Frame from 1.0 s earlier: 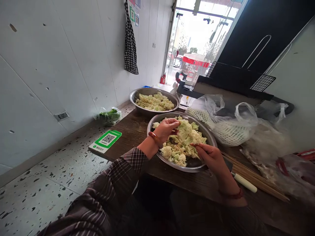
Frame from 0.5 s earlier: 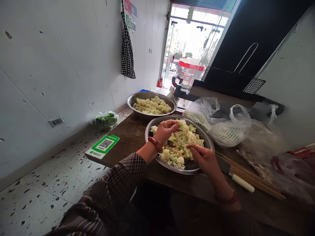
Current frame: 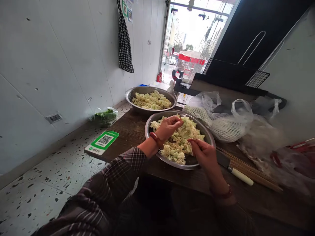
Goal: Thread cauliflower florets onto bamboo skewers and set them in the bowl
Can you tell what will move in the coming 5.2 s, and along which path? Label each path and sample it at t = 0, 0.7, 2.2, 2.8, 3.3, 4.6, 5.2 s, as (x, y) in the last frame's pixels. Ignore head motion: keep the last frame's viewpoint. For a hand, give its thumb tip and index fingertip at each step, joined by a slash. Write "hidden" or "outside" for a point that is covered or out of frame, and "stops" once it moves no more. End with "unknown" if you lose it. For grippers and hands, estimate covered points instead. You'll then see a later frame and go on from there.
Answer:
bamboo skewer with cauliflower: (188, 132) (193, 122) (199, 125) (202, 126) (203, 125) (190, 126) (187, 127)
cauliflower floret: (185, 122) (191, 114) (200, 115) (204, 117) hidden hidden hidden
left hand: (186, 122)/(182, 125) (197, 122)/(191, 121) (202, 113)/(193, 113) (206, 117)/(197, 116) (188, 108)/(184, 112) (175, 112)/(172, 106) (175, 112)/(174, 108)
right hand: (191, 141)/(187, 145) (191, 134)/(184, 133) (198, 139)/(189, 135) (200, 139)/(191, 136) (204, 138)/(195, 136) (194, 139)/(188, 139) (191, 139)/(185, 139)

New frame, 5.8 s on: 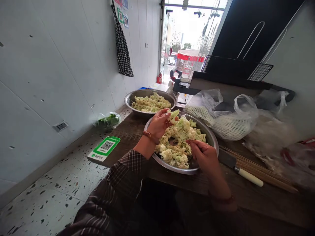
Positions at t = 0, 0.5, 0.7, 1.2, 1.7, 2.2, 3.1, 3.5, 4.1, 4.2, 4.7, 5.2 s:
left hand: (172, 113)/(169, 111) (173, 115)/(173, 111) (171, 115)/(169, 110) (171, 114)/(168, 110) (172, 115)/(169, 110) (169, 115)/(169, 111) (171, 119)/(171, 114) (171, 120)/(168, 116) (172, 120)/(172, 119) (173, 121)/(172, 119) (171, 119)/(171, 117) (173, 121)/(175, 120)

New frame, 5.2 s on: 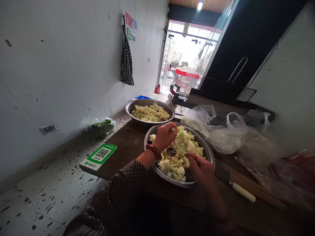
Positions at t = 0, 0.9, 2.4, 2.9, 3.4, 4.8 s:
bamboo skewer with cauliflower: (183, 142) (182, 142) (197, 133) (202, 133) (203, 136) (201, 137)
green-stemmed cauliflower floret: (175, 129) (176, 131) (195, 125) (201, 126) (201, 126) (198, 127)
left hand: (174, 131)/(176, 130) (181, 129)/(178, 131) (201, 136)/(196, 139) (209, 139)/(202, 139) (202, 124)/(196, 126) (205, 132)/(197, 130)

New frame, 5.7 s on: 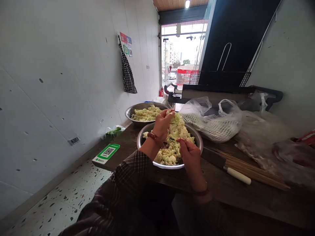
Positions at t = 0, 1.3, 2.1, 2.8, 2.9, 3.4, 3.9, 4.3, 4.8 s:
bamboo skewer with cauliflower: (178, 128) (185, 129) (186, 128) (186, 128) (186, 128) (184, 127) (184, 128) (175, 132) (191, 126)
left hand: (177, 111)/(174, 111) (168, 124)/(166, 125) (161, 135)/(161, 137) (165, 132)/(165, 135) (170, 135)/(170, 137) (174, 137)/(175, 137) (168, 127)/(170, 126) (163, 118)/(164, 118) (168, 126)/(169, 127)
right hand: (181, 140)/(176, 141) (188, 141)/(183, 141) (189, 141)/(185, 142) (188, 142)/(184, 142) (188, 141)/(184, 142) (187, 141)/(183, 143) (186, 141)/(183, 143) (181, 144)/(178, 146) (191, 140)/(189, 141)

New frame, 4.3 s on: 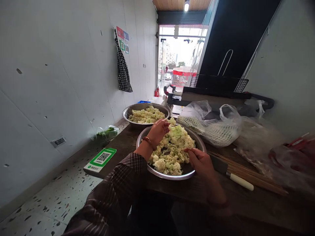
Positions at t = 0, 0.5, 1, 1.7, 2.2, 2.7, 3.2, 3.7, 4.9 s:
bamboo skewer with cauliflower: (181, 138) (198, 132) (192, 132) (194, 133) (193, 134) (183, 138) (171, 148) (173, 150) (185, 136)
small cauliflower floret: (171, 122) (170, 132) hidden hidden hidden hidden hidden hidden hidden
round cauliflower floret: hidden hidden hidden hidden hidden (168, 125) (172, 124) (179, 130) (167, 121)
left hand: (167, 121)/(167, 121) (171, 129)/(172, 131) (172, 143)/(176, 144) (174, 140)/(174, 140) (180, 146)/(178, 142) (170, 124)/(168, 126) (174, 126)/(173, 127) (178, 134)/(178, 136) (166, 122)/(163, 122)
right hand: (188, 150)/(183, 152) (199, 147)/(194, 147) (195, 148)/(189, 148) (196, 148)/(190, 148) (196, 147)/(190, 148) (188, 148)/(185, 153) (186, 147)/(187, 153) (180, 130)/(181, 134) (194, 145)/(195, 151)

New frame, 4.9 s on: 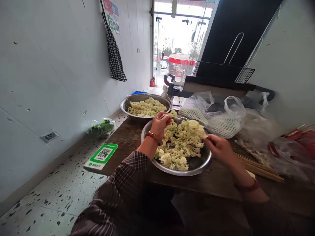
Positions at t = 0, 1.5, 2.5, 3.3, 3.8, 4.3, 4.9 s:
bamboo skewer with cauliflower: (193, 130) (185, 131) stops
round cauliflower floret: (172, 115) (179, 114) (180, 113) (179, 115) stops
left hand: (172, 115)/(168, 115) (176, 116)/(174, 115) (176, 116)/(175, 116) (177, 117)/(175, 119) (177, 119)/(175, 119) (177, 118)/(174, 121) (177, 120)/(175, 121)
right hand: (203, 140)/(203, 145) (193, 147)/(190, 146) (194, 146)/(190, 148) (194, 147)/(191, 149) (194, 146)/(191, 148) (194, 146)/(191, 149) (194, 146)/(193, 153)

